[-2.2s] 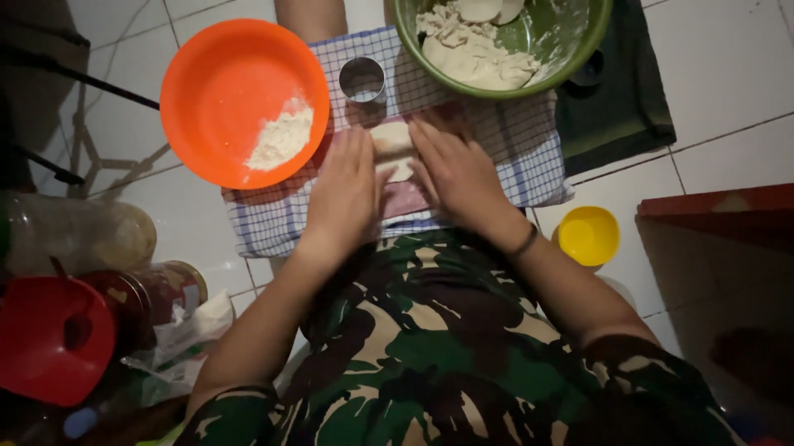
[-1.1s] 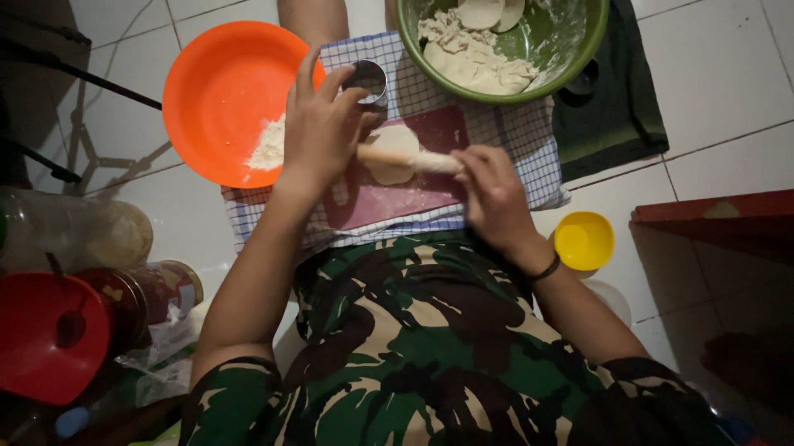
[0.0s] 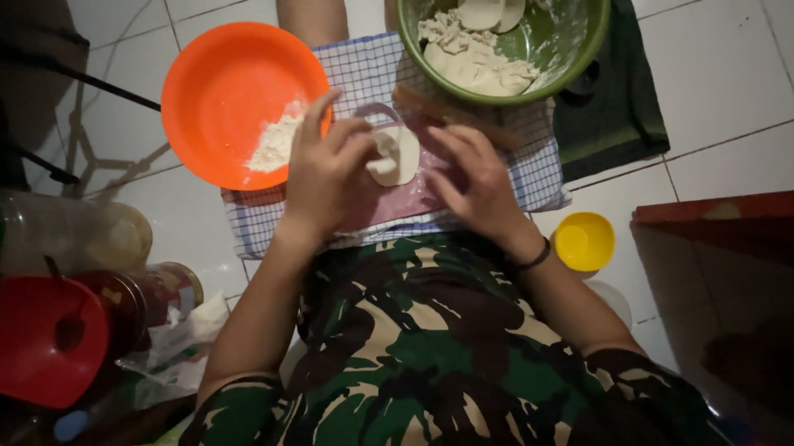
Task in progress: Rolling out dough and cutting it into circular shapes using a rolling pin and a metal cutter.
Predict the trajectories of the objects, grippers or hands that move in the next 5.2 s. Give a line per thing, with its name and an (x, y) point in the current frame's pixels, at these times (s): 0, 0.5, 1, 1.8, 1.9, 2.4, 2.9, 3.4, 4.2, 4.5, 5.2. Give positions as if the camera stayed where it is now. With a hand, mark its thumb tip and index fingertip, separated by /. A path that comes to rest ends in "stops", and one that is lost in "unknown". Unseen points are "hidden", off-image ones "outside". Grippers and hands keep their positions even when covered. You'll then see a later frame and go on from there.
round metal cutter: (376, 129) (392, 151) (391, 151) (388, 150) (388, 150) (390, 150) (390, 149) (390, 152) (391, 151) stops
left hand: (379, 150)/(371, 149) (392, 165)/(384, 143) (374, 146)/(377, 132) (372, 146)/(373, 131) (373, 146)/(373, 132) (373, 144)/(370, 135) (371, 139)/(376, 148) (373, 139)/(375, 146) (383, 127)/(380, 133) (383, 128)/(379, 134) (389, 178)/(367, 124)
right hand: (424, 174)/(429, 128) (395, 177)/(405, 144) (394, 176)/(402, 144) (394, 161)/(406, 139) (401, 152)/(410, 137) (410, 143)/(413, 131) (407, 142)/(412, 139) (407, 142)/(408, 136) (402, 184)/(398, 172) (406, 167)/(401, 171) (392, 161)/(391, 113)

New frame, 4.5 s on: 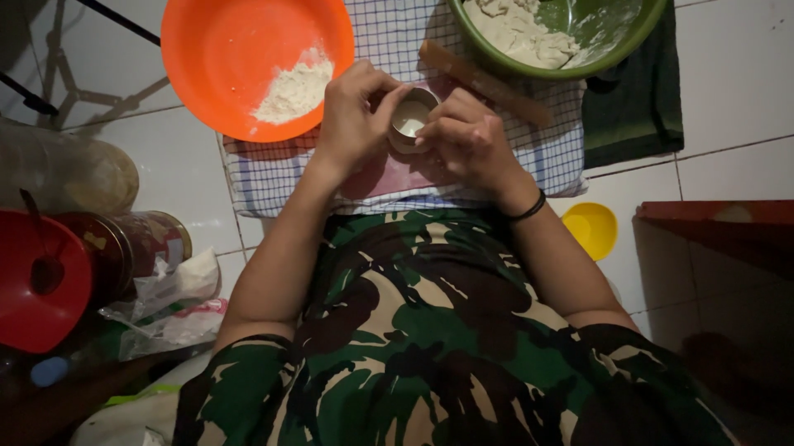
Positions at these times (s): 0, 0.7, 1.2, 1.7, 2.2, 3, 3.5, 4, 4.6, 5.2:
round metal cutter: (413, 116) (413, 110) (408, 112) (407, 116) (409, 115) (389, 31) (382, 37) stops
dough trimming scrap: hidden hidden hidden hidden hidden hidden (410, 94) (410, 111) (463, 117) (459, 117)
left hand: (408, 90)/(403, 97) (405, 146)/(390, 84) (365, 126)/(297, 75) (393, 151)/(387, 95) (393, 149)/(386, 94) (395, 145)/(387, 115) (402, 135)/(392, 122) (384, 119)/(388, 101) (428, 137)/(417, 95) (419, 116)/(407, 111)
right hand: (427, 137)/(421, 140) (414, 128)/(421, 74) (404, 129)/(416, 72) (403, 141)/(413, 93) (422, 138)/(398, 95) (384, 59)/outside (433, 110)/(434, 91) (430, 115)/(431, 106) (470, 123)/(469, 107) (462, 136)/(456, 115)

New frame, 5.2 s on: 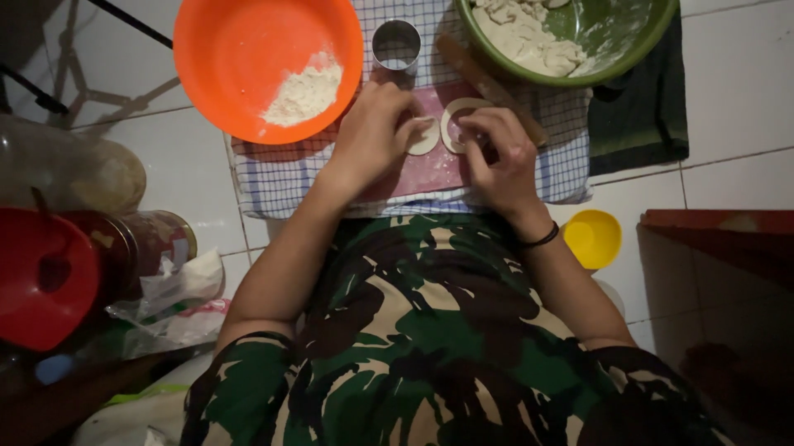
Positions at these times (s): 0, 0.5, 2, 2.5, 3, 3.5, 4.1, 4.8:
flat dough round: (422, 135) hidden (208, 30) stops
dough trimming scrap: (466, 125) (464, 120) (438, 136) (434, 126) (424, 143) (417, 117) (430, 115) (426, 117)
left hand: (426, 123)/(415, 118) (247, 13)/(225, 11) (440, 155)/(440, 111) (434, 142)/(433, 122) (415, 110)/(421, 105) (428, 129)/(424, 110) (433, 142)/(431, 110) (417, 129)/(422, 128)
right hand: (469, 143)/(464, 123) (462, 133)/(462, 122) (459, 137)/(455, 105) (440, 125)/(440, 112) (418, 165)/(417, 116) (430, 130)/(413, 115) (432, 114)/(425, 103) (431, 126)/(426, 106)

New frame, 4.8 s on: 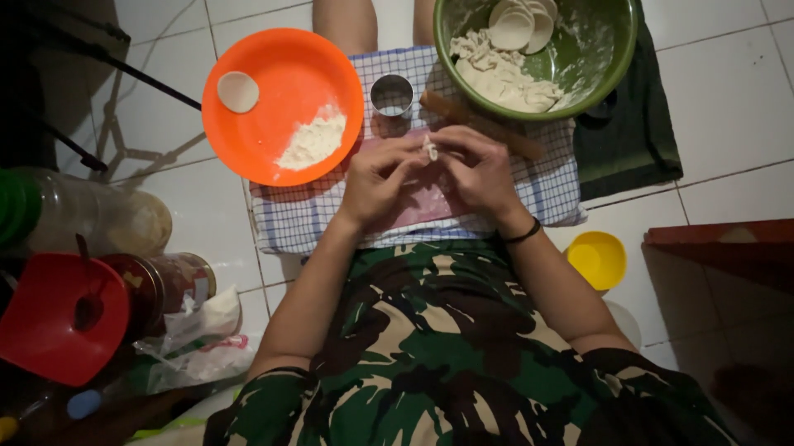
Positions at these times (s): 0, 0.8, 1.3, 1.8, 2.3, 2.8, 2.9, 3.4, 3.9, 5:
left hand: (422, 160)/(426, 159) (427, 156)/(420, 141) (428, 161)/(432, 144) (428, 161)/(427, 153) (426, 157)/(430, 144) (425, 157)/(432, 153) (424, 159)/(431, 155) (426, 157)/(431, 146) (419, 153)/(420, 137) (312, 110)/(236, 74)

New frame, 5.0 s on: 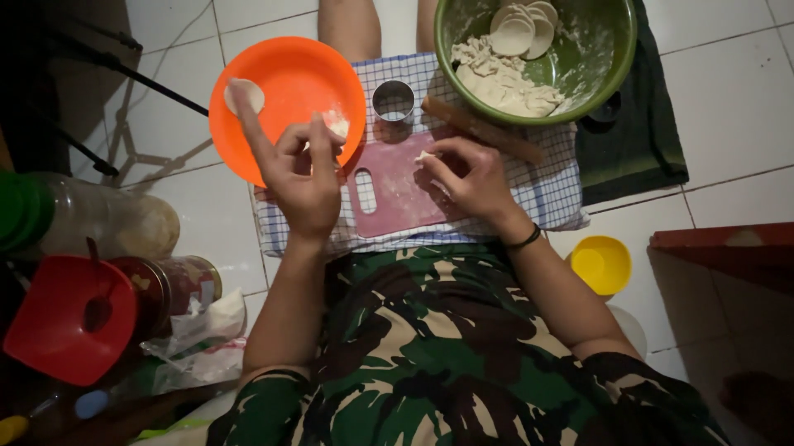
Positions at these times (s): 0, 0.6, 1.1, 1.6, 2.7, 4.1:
dough trimming scrap: (424, 160) (445, 172) stops
small lump of dough: hidden hidden hidden hidden (554, 46) (524, 120)
left hand: (313, 120)/(240, 87) (487, 65)/(492, 51) (500, 91)/(504, 81) (507, 96)/(507, 86) (555, 46)/(560, 27) (503, 63)/(497, 53)
right hand: (424, 162)/(427, 153) (545, 104)/(548, 79) (551, 98)/(547, 89) (558, 110)/(560, 94) (549, 58)/(561, 39) (541, 136)/(530, 111)

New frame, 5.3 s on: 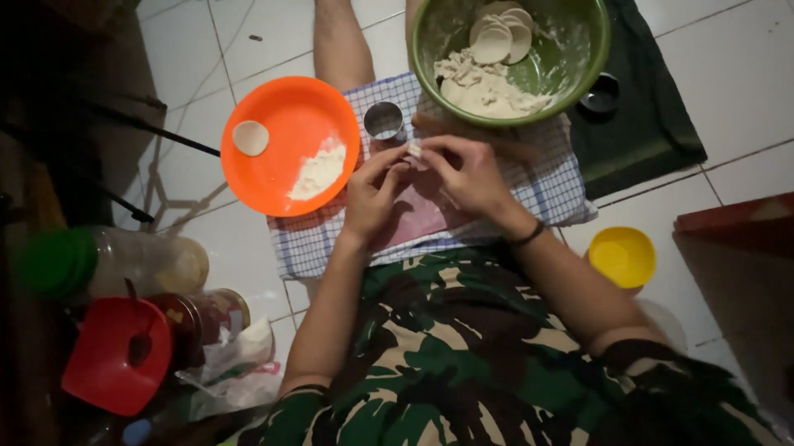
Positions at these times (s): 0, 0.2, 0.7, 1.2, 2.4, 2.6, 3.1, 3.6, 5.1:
dough trimming scrap: (416, 156) (421, 150) (415, 159) (410, 165) (413, 171) (413, 173) (409, 158) (411, 168) (401, 160)
small lump of dough: (413, 150) (419, 147) (415, 159) (410, 165) (413, 172) (413, 173) (410, 159) (412, 169) (401, 161)
left hand: (408, 165)/(412, 148) (407, 165)/(410, 146) (411, 174)/(406, 162) (415, 179)/(404, 149) (420, 181)/(411, 159) (420, 182)/(413, 169) (408, 172)/(403, 147) (414, 176)/(413, 168) (405, 169)/(392, 137)
right hand: (424, 157)/(418, 150) (416, 168)/(415, 142) (410, 176)/(414, 144) (411, 177)/(408, 155) (416, 171)/(413, 164) (415, 172)/(415, 166) (415, 175)/(411, 145) (416, 170)/(410, 162) (409, 172)/(410, 146)

